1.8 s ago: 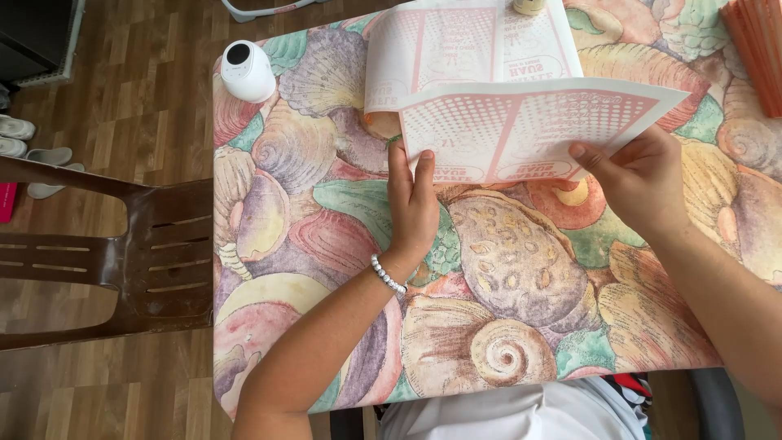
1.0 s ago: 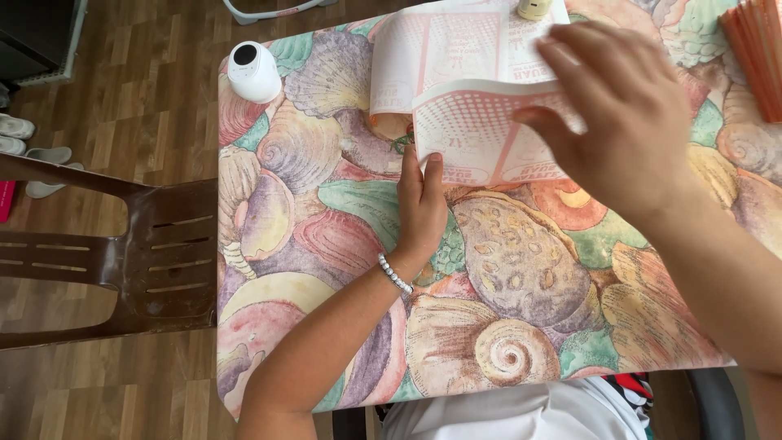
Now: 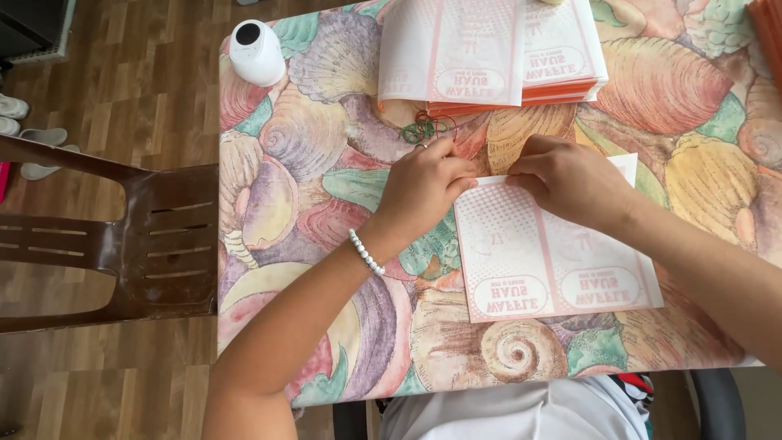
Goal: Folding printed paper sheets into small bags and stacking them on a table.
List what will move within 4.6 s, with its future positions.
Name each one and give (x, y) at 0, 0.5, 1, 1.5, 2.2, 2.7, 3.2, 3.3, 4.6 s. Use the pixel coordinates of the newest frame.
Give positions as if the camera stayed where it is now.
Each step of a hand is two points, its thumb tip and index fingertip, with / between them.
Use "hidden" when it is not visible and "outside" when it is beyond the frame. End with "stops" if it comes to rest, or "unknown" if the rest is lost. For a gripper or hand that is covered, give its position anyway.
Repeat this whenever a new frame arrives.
left hand: (470, 179)/(473, 171) (465, 183)/(466, 182) (465, 183)/(467, 181) (466, 180)/(472, 178) (460, 185)/(455, 202) (454, 180)/(448, 196) (485, 211)/(493, 184) (487, 212)/(493, 180) (512, 202)/(535, 176)
right hand: (513, 178)/(514, 177) (515, 177)/(510, 169) (520, 172)/(520, 171) (528, 188)/(509, 178) (538, 192)/(502, 185) (531, 192)/(491, 183) (543, 190)/(535, 188) (551, 190)/(537, 187) (598, 185)/(577, 185)

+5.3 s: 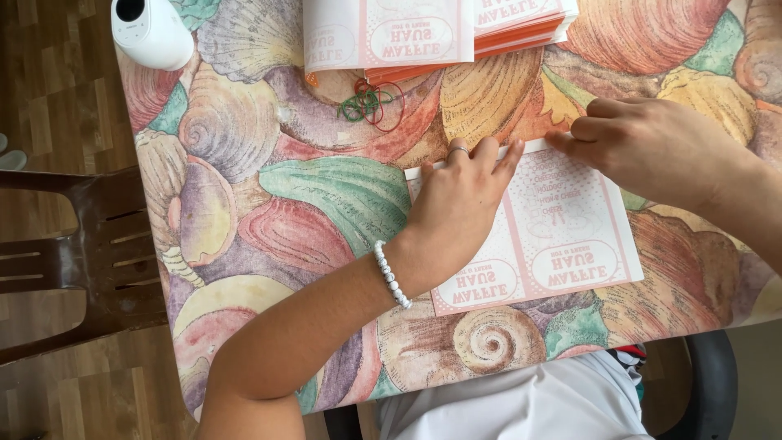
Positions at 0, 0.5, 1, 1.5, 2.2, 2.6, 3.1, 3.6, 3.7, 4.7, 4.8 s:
printed waffle paper sheet: (514, 222) (517, 225) (518, 223) (516, 224) (517, 220) (551, 206) (543, 124) (499, 169) (485, 177) (503, 226) (503, 228)
left hand: (486, 183)/(519, 144) (488, 181)/(524, 148) (491, 181)/(528, 144) (441, 189)/(451, 159) (527, 188)/(511, 128) (547, 180)/(541, 147) (456, 163)/(452, 174) (455, 183)/(459, 182) (460, 196)/(466, 177) (420, 222)/(401, 174) (420, 223)/(401, 172)
right hand: (595, 143)/(555, 136) (591, 144)/(560, 137) (563, 155)/(535, 148) (536, 161)/(531, 158) (585, 148)/(568, 138) (701, 50)/(673, 55) outside/(757, 12) (393, 99)/(402, 99) (401, 100)/(411, 111) (413, 154)/(409, 145) (414, 155)/(409, 147)

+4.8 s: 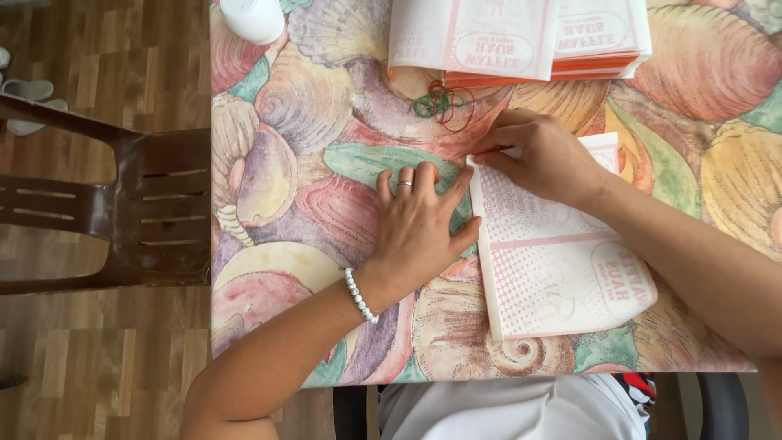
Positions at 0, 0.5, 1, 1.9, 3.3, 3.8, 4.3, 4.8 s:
left hand: (477, 221)/(466, 172) (481, 220)/(465, 170) (478, 224)/(468, 175) (475, 221)/(464, 168) (481, 197)/(512, 160) (489, 185)/(521, 160) (489, 187)/(520, 161) (503, 187)/(496, 162)
right hand: (479, 158)/(475, 151) (477, 162)/(477, 154) (507, 172)/(506, 174) (501, 173)/(507, 176) (591, 169)/(541, 157) (593, 164)/(569, 163) (573, 176)/(548, 168) (599, 153)/(583, 156)

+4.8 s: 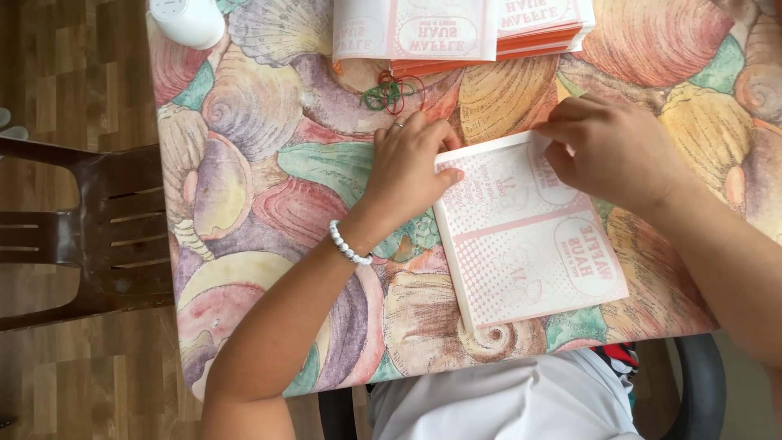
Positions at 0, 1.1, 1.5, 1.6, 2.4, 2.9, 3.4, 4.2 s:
printed waffle paper sheet: (525, 222) (530, 172) (516, 171) (507, 165) (554, 170) (544, 181) (519, 188) (489, 204)
left hand: (462, 175)/(452, 150) (433, 132)/(438, 108) (439, 127)/(432, 113) (444, 125)/(441, 112) (488, 175)/(484, 143) (481, 173)/(481, 143) (462, 165)/(460, 149) (457, 158)/(451, 157)
right hand: (550, 131)/(537, 135) (603, 139)/(586, 133) (615, 177)/(572, 127) (601, 182)/(561, 86) (554, 155)/(577, 77) (542, 161)/(564, 93) (567, 183)/(612, 116) (555, 213)/(553, 185)

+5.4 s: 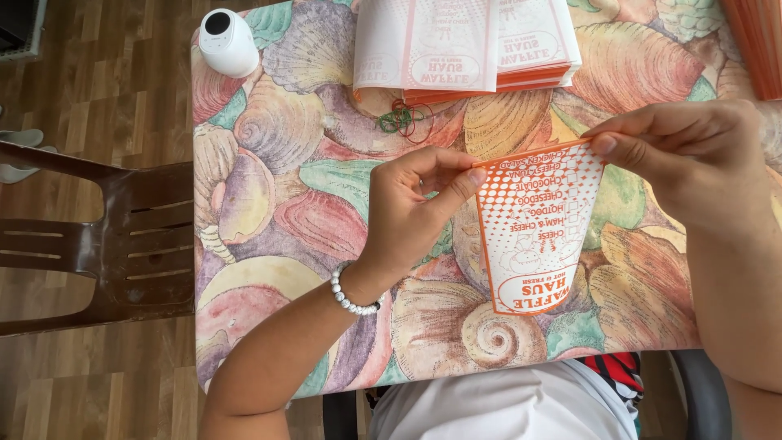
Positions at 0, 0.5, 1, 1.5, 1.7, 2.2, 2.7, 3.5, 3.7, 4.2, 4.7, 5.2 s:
printed waffle paper sheet: (538, 226) (496, 189) (504, 180) (522, 173) (519, 171) (520, 165) (525, 159) (518, 158) (521, 152) (543, 152) (530, 168) (558, 151)
left hand: (482, 173)/(478, 169) (458, 162)/(453, 147) (454, 182)/(453, 183) (484, 214)/(486, 169) (485, 214)/(486, 166) (489, 216)/(484, 164) (487, 218)/(486, 163) (486, 219)/(486, 163) (483, 220)/(486, 164) (492, 220)/(490, 163) (485, 221)/(489, 163) (484, 221)/(489, 167)
right hand: (596, 145)/(599, 132) (449, 202)/(472, 189) (498, 208)/(512, 213) (516, 215)/(502, 219) (524, 214)/(508, 212) (572, 207)/(544, 200) (579, 201)/(561, 198) (505, 169)/(498, 161) (517, 157)/(516, 161) (571, 214)/(553, 199) (524, 172)/(495, 159) (582, 138)/(569, 126)

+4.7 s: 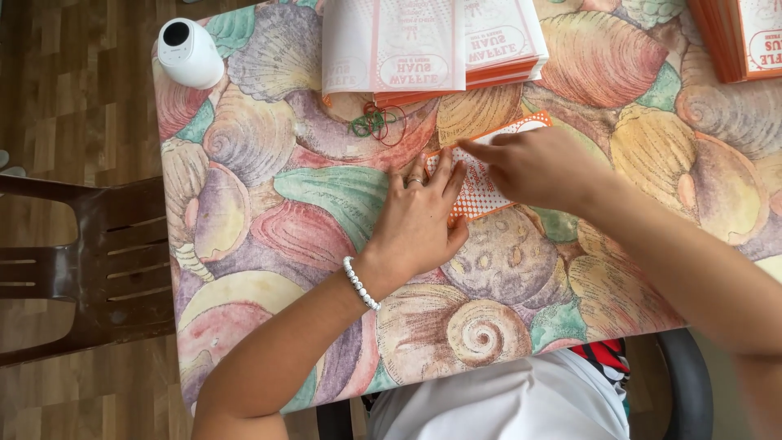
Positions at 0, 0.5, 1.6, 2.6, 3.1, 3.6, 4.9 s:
printed waffle paper sheet: (491, 175) (518, 156) outside outside outside outside hidden
printed waffle paper sheet: (393, 44) (393, 44) (393, 44) (404, 34) (405, 26) (429, 14) (486, 155)
printed waffle paper sheet: (499, 35) (499, 35) (499, 35) (499, 35) (499, 35) (499, 35) (430, 4)
left hand: (462, 221)/(463, 163) (461, 221)/(463, 167) (469, 219)/(471, 156) (386, 99)/(384, 39) (390, 77)/(382, 42) (409, 92)/(404, 70) (389, 51)/(369, 38)
right hand: (497, 170)/(468, 158) (552, 132)/(540, 120) (776, 1)/(768, 21) (632, 11)/outside (439, 63)/(425, 68) (542, 2)/(527, 8) (451, 42)/(453, 49)

